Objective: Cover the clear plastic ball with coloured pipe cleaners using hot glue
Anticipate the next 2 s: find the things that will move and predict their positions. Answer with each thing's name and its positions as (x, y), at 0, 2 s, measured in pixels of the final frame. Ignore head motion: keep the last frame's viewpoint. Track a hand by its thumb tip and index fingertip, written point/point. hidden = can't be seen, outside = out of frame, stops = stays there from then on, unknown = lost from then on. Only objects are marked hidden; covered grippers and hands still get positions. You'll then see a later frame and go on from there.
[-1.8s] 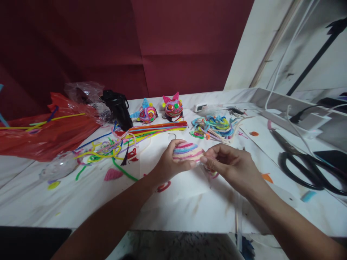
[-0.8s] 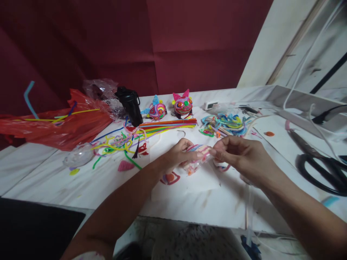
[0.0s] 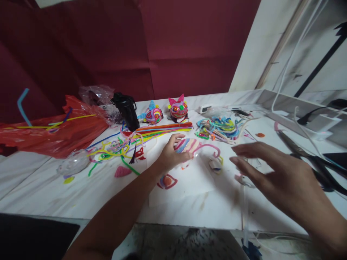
pink pipe cleaner: (209, 147) (213, 156)
left hand: (193, 155)/(185, 138) (197, 163)/(189, 137)

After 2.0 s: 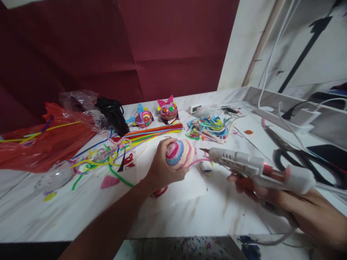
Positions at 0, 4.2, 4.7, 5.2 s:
plastic ball wrapped in striped pipe cleaners: (181, 155) (184, 157) (186, 159) (189, 160)
pink pipe cleaner: (201, 160) (207, 175) (213, 181) (216, 189)
white hot glue gun: hidden (261, 182) (263, 172) (261, 168)
left hand: (185, 169)/(176, 142) (190, 175)/(178, 144) (190, 177)/(180, 143) (194, 181)/(184, 144)

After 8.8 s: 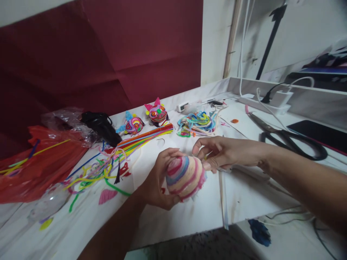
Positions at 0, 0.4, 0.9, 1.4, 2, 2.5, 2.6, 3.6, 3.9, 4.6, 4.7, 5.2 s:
plastic ball wrapped in striped pipe cleaners: (185, 177) (187, 180) (191, 173) (188, 170) (184, 168) (186, 172) (186, 172) (186, 182) (189, 181) (173, 162) (172, 161) (168, 160)
pink pipe cleaner: (200, 182) (200, 188) (202, 181) (196, 172) (191, 170) (194, 175) (194, 176) (191, 185) (188, 179) (172, 163) (169, 161) (167, 159)
left hand: (184, 201)/(179, 152) (185, 208)/(182, 153) (182, 199)/(180, 152) (186, 193)/(185, 159) (187, 188)/(182, 159) (189, 199)/(186, 160) (189, 200)/(187, 160) (189, 217)/(197, 167) (186, 208)/(192, 162) (174, 167)/(169, 145) (172, 165)/(166, 144) (166, 158)/(164, 146)
right hand: (202, 171)/(196, 158) (204, 175)/(189, 160) (205, 166)/(194, 155) (198, 158)/(195, 154) (193, 157)/(193, 157) (196, 162)/(198, 161) (195, 164)/(199, 161) (189, 167)/(195, 162) (189, 161)/(197, 159) (176, 177)/(179, 170) (175, 179)/(176, 178) (175, 171)/(178, 177)

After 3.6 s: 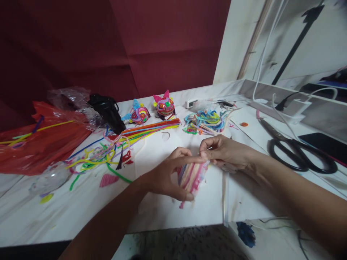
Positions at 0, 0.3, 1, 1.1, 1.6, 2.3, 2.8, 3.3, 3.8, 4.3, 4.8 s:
plastic ball wrapped in striped pipe cleaners: (193, 176) (196, 175) (182, 154) (180, 153) (175, 152) (175, 154) (175, 154) (173, 153) (172, 154) stops
pink pipe cleaner: (197, 179) (194, 174) (180, 156) (178, 154) (175, 151) (175, 155) (176, 156) (175, 154) stops
left hand: (194, 209)/(205, 163) (193, 200)/(201, 157) (182, 159)/(177, 137) (180, 157)/(175, 136) (175, 149)/(172, 138) (170, 144)/(168, 140) (169, 143)/(168, 139) (168, 142)/(167, 139) (167, 144)/(165, 141) stops
right hand: (198, 161)/(203, 157) (199, 155)/(205, 155) (185, 169)/(187, 163) (183, 171)/(182, 171) (182, 164)/(184, 170) (181, 165)/(182, 166) (183, 166)/(183, 156) (185, 164)/(183, 161) (188, 160)/(176, 156) (191, 166)/(174, 161) (191, 169)/(179, 161)

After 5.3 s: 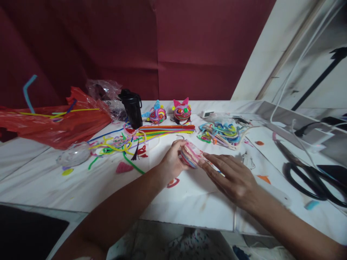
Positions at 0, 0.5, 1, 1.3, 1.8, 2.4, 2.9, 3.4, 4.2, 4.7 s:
plastic ball wrapped in striped pipe cleaners: (191, 155) (192, 155) (194, 155) (194, 155) (193, 154) (193, 155) (192, 153) (192, 147) stops
pink pipe cleaner: (194, 153) (194, 153) (196, 155) (196, 155) (195, 154) (195, 154) (194, 153) (196, 138) (201, 141) (209, 144)
left hand: (186, 142)/(186, 143) (185, 141)/(185, 141) (187, 141)/(188, 141) (187, 143)/(189, 143) (186, 141)/(187, 141) (188, 142)/(186, 142) (191, 143)/(185, 138) (196, 149)/(189, 136) (197, 149)/(192, 138) (200, 156)/(196, 139)
right hand: (210, 171)/(203, 165) (204, 161)/(205, 158) (203, 166)/(215, 154) (203, 167)/(208, 155) (203, 164)/(205, 158) (202, 164)/(208, 159) (201, 169)/(206, 164) (196, 158)/(194, 155) (197, 162)/(196, 158) (202, 167)/(201, 161)

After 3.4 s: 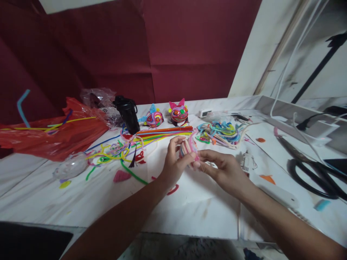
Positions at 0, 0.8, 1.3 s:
pink pipe cleaner: (192, 142) (197, 144) (205, 147)
left hand: (193, 153)/(185, 140) (194, 153)/(189, 142) (197, 160)/(192, 143)
right hand: (192, 164)/(191, 160) (195, 168)/(193, 163) (200, 172)/(199, 165)

